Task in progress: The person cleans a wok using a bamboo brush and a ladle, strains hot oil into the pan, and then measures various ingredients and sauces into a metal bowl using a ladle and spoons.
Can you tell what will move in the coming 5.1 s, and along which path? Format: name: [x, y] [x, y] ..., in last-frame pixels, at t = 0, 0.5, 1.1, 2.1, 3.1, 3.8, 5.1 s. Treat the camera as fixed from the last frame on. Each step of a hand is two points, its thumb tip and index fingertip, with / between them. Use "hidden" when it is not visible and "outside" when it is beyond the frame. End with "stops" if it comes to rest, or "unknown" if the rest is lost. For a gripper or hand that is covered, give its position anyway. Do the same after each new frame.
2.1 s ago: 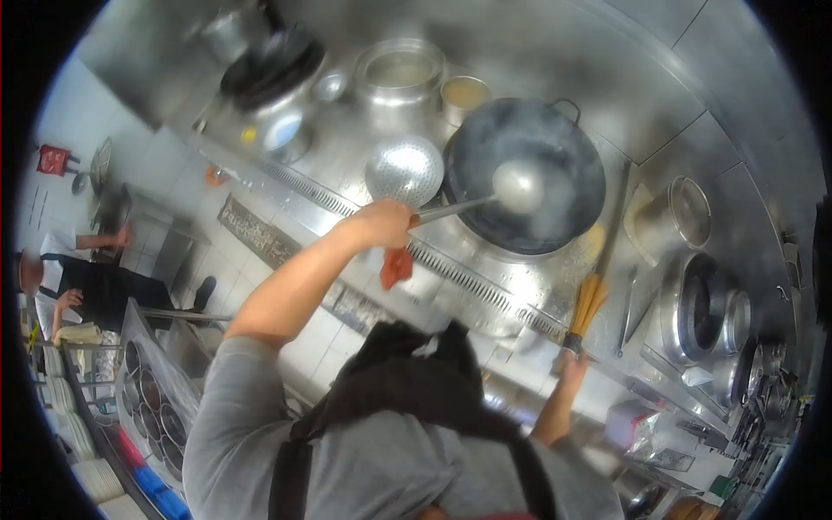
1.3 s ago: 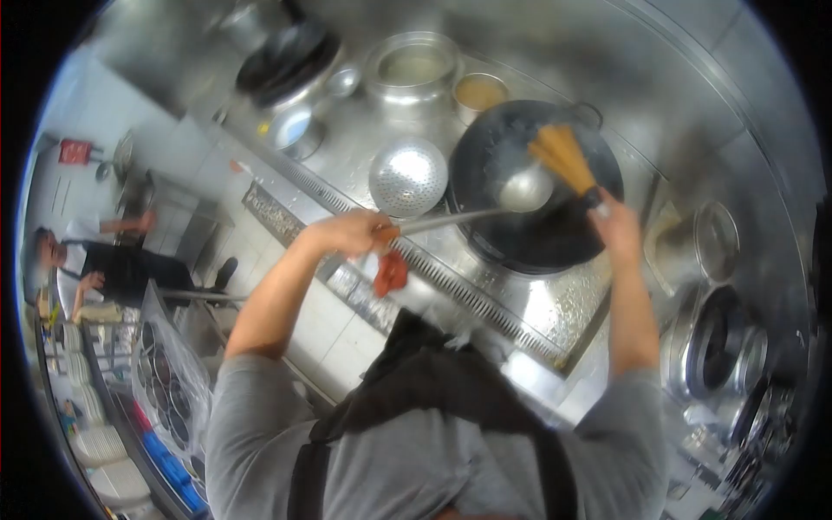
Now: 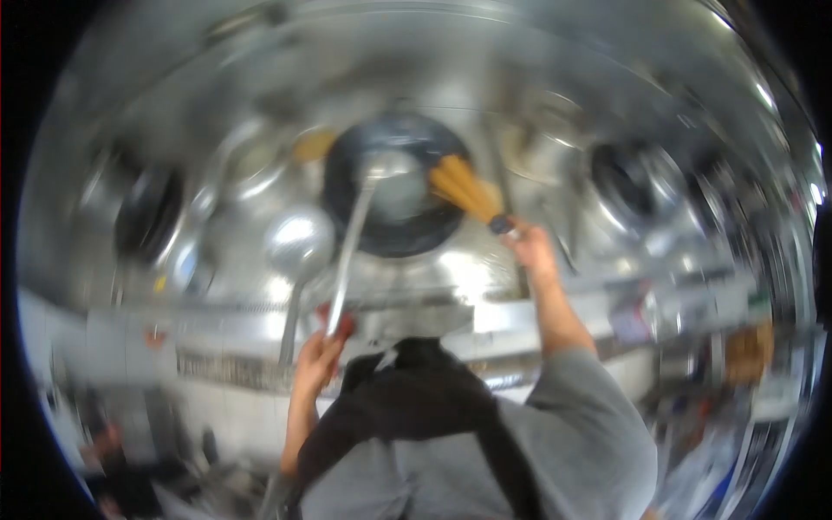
long steel ladle with wooden grip: [377, 172] [522, 208] [500, 218] stops
bamboo wok brush: [471, 195] [624, 367] [641, 208] [411, 176] [351, 187] [449, 178] [453, 227]
red cloth: [334, 320] [334, 320] [334, 320] [334, 320] [334, 344] [362, 268] [349, 256]
left hand: [340, 342]/[340, 332] [423, 313]/[417, 305] [471, 315]/[471, 305] [320, 333]/[308, 327] [326, 340]/[341, 335] [353, 246]/[364, 254] [355, 255]/[351, 244]
right hand: [504, 233]/[511, 214] [608, 380]/[613, 377] [629, 269]/[642, 254] [450, 172]/[439, 158] [383, 188]/[381, 176] [489, 178]/[480, 163] [495, 264]/[499, 247]

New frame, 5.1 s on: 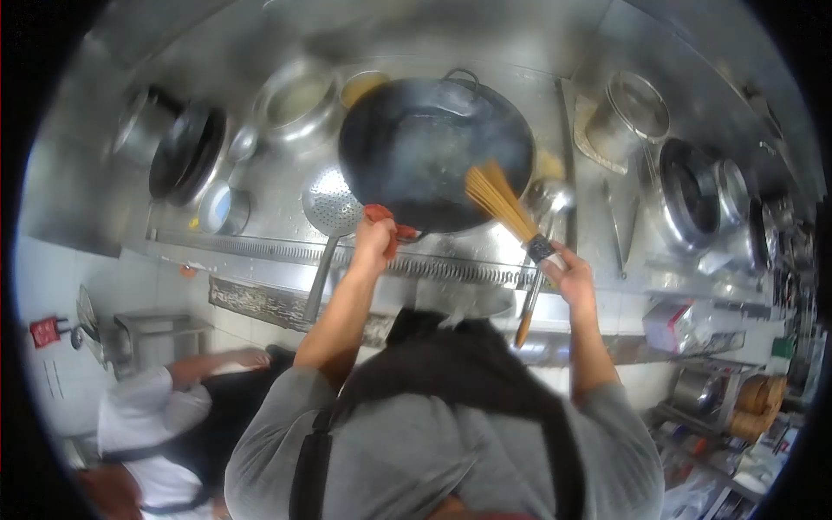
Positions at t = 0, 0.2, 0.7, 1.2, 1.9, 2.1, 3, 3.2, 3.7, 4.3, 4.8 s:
black wok: [435, 153] [432, 152] [431, 137] [467, 156] [450, 146] stops
bamboo wok brush: [507, 209] [481, 237] [457, 227] [460, 224] [588, 75] [503, 81] [415, 170] [518, 126] [499, 140] [566, 266] [559, 266]
red cloth: [386, 225] [361, 214] [341, 192] [373, 241] [421, 224] [415, 223] [370, 282] stops
left hand: [393, 225]/[390, 213] [367, 217]/[368, 201] [360, 194]/[360, 170] [393, 248]/[374, 216] [423, 214]/[419, 205] [433, 212]/[425, 202] [380, 280]/[358, 267] [377, 280]/[353, 269] [359, 282]/[331, 265] [375, 304]/[364, 286] [468, 338]/[464, 328]
right hand: [545, 261]/[553, 241] [523, 289]/[532, 266] [499, 279]/[501, 253] [502, 270]/[507, 249] [584, 113]/[600, 103] [521, 124]/[532, 114] [465, 185]/[460, 161] [547, 142]/[542, 122] [533, 152]/[531, 134] [558, 304]/[576, 292] [575, 315]/[582, 302]

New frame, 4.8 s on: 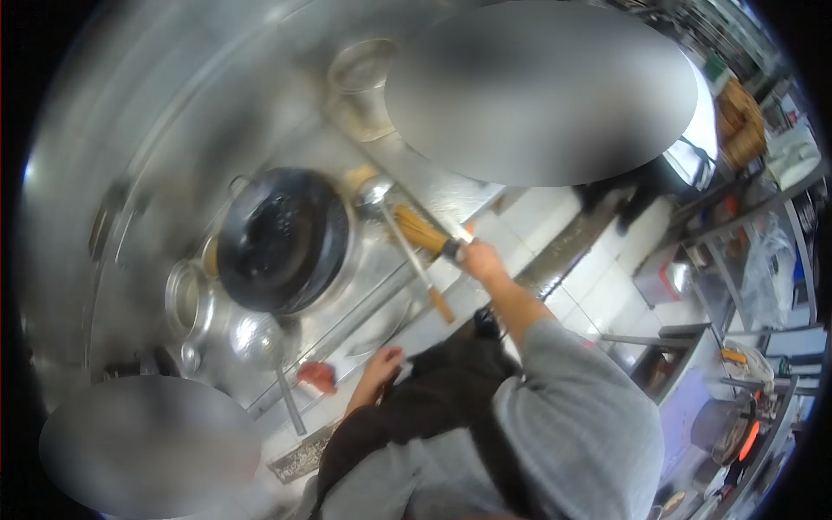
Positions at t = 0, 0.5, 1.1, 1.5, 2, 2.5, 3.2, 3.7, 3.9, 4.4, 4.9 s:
long steel ladle with wooden grip: [376, 195] [383, 190] [309, 176] [159, 226] [185, 295] [170, 231] [290, 139] [364, 165] [357, 165] [310, 140] [276, 144]
bamboo wok brush: [426, 234] [432, 236] [432, 236] [432, 236] [432, 236] [432, 236] [432, 236] [432, 236] [432, 236] [424, 223] [387, 183]
left hand: [402, 353]/[399, 348] [444, 297]/[435, 291] [385, 270]/[378, 271] [223, 331]/[215, 328] [173, 310]/[171, 313] [149, 247]/[150, 249] [287, 168]/[286, 174] [428, 211]/[415, 211] [416, 212]/[399, 213] [358, 243]/[332, 227] [329, 260]/[306, 243]
right hand: [466, 255]/[463, 240] [556, 215]/[547, 204] [495, 247]/[478, 225] [521, 282]/[520, 277] [516, 305]/[516, 296] [554, 337]/[552, 334] [597, 345]/[597, 339] [584, 317]/[584, 312] [550, 266]/[548, 258] [458, 242]/[452, 223] [414, 180]/[403, 169]

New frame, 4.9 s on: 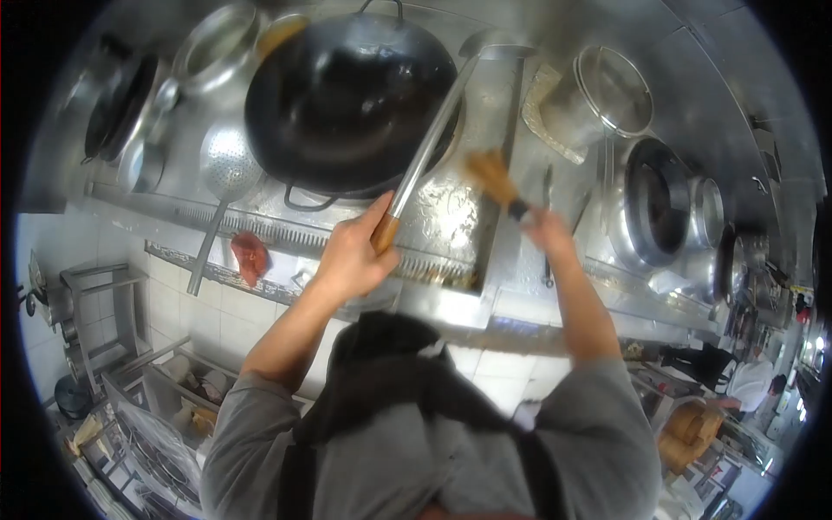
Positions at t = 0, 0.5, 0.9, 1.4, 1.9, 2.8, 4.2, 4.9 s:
long steel ladle with wooden grip: [491, 47] [504, 132] [492, 194] [521, 203] [493, 182] [666, 101] [627, 100] [424, 72]
bamboo wok brush: [499, 185] [485, 222] [466, 248] [458, 253] stops
fine mesh strainer: [614, 90] [614, 90] [614, 90] [614, 90] [614, 90] [567, 43] [360, 96] [398, 86]
left hand: [388, 247]/[386, 192] [393, 304]/[396, 257] [403, 310]/[405, 276] [447, 342]/[453, 305] [326, 231]/[313, 198] [568, 158]/[566, 152] [349, 280]/[353, 276] [368, 262]/[372, 255]
right hand: [522, 224]/[526, 199] [501, 263]/[512, 242] [477, 304]/[491, 278] [463, 325]/[472, 312] [504, 334]/[516, 314] [680, 262]/[690, 244] [735, 217]/[736, 202] [691, 155]/[685, 133]

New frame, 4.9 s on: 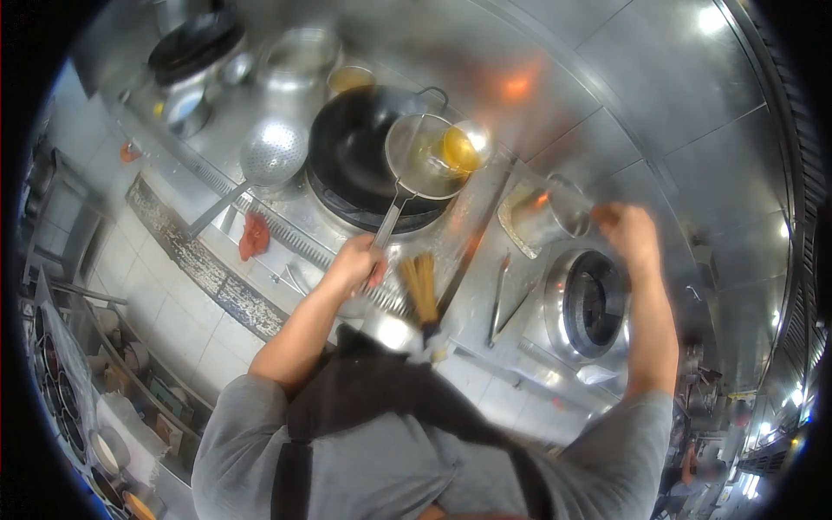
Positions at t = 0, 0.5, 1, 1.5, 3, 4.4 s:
long steel ladle with wooden grip: [464, 147] [568, 153] [572, 211] [566, 202] [577, 199] [491, 145]
fine mesh strainer: [428, 156] [416, 110] [403, 142] [415, 150] [397, 112] [433, 156]
left hand: [381, 252]/[384, 251] [368, 226]/[374, 221] [360, 252]/[362, 248] [370, 253]/[371, 255] [362, 222]/[365, 217] [386, 246]/[388, 245]
right hand: [605, 219]/[603, 207] [680, 226]/[671, 208] [615, 233]/[618, 236] [636, 267]/[637, 264] [651, 226]/[649, 225] [628, 231]/[632, 216]

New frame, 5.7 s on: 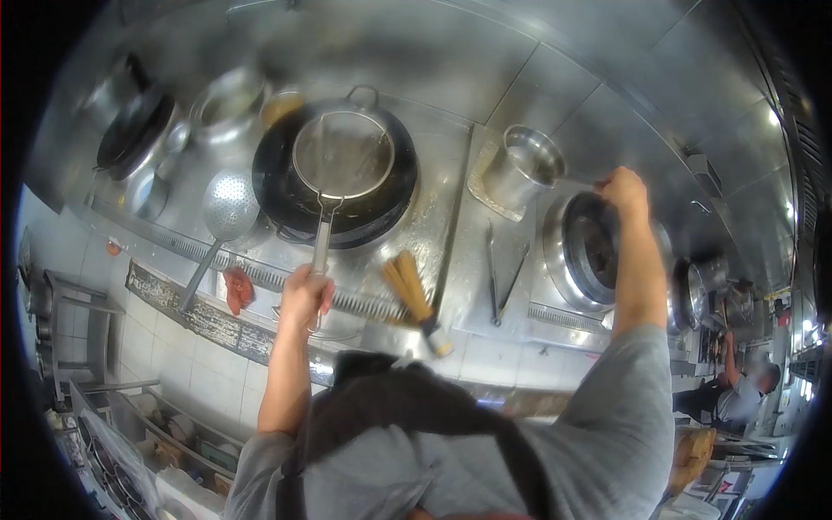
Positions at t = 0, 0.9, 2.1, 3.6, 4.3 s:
long steel ladle with wooden grip: [526, 162] [425, 79] [426, 233] stops
fine mesh strainer: [343, 155] [327, 182] [463, 110] [423, 181] [423, 181]
perforated steel skimmer: [230, 204] [230, 204] [230, 204] [185, 223] [202, 222]
left hand: [326, 276]/[327, 274] [320, 269]/[322, 267] [423, 267]/[422, 235] [172, 285]/[164, 276] [193, 336]/[203, 334]
right hand: [601, 187]/[608, 181] [601, 186]/[594, 155] [446, 256]/[441, 243] [470, 311]/[470, 302] [482, 285]/[475, 279]

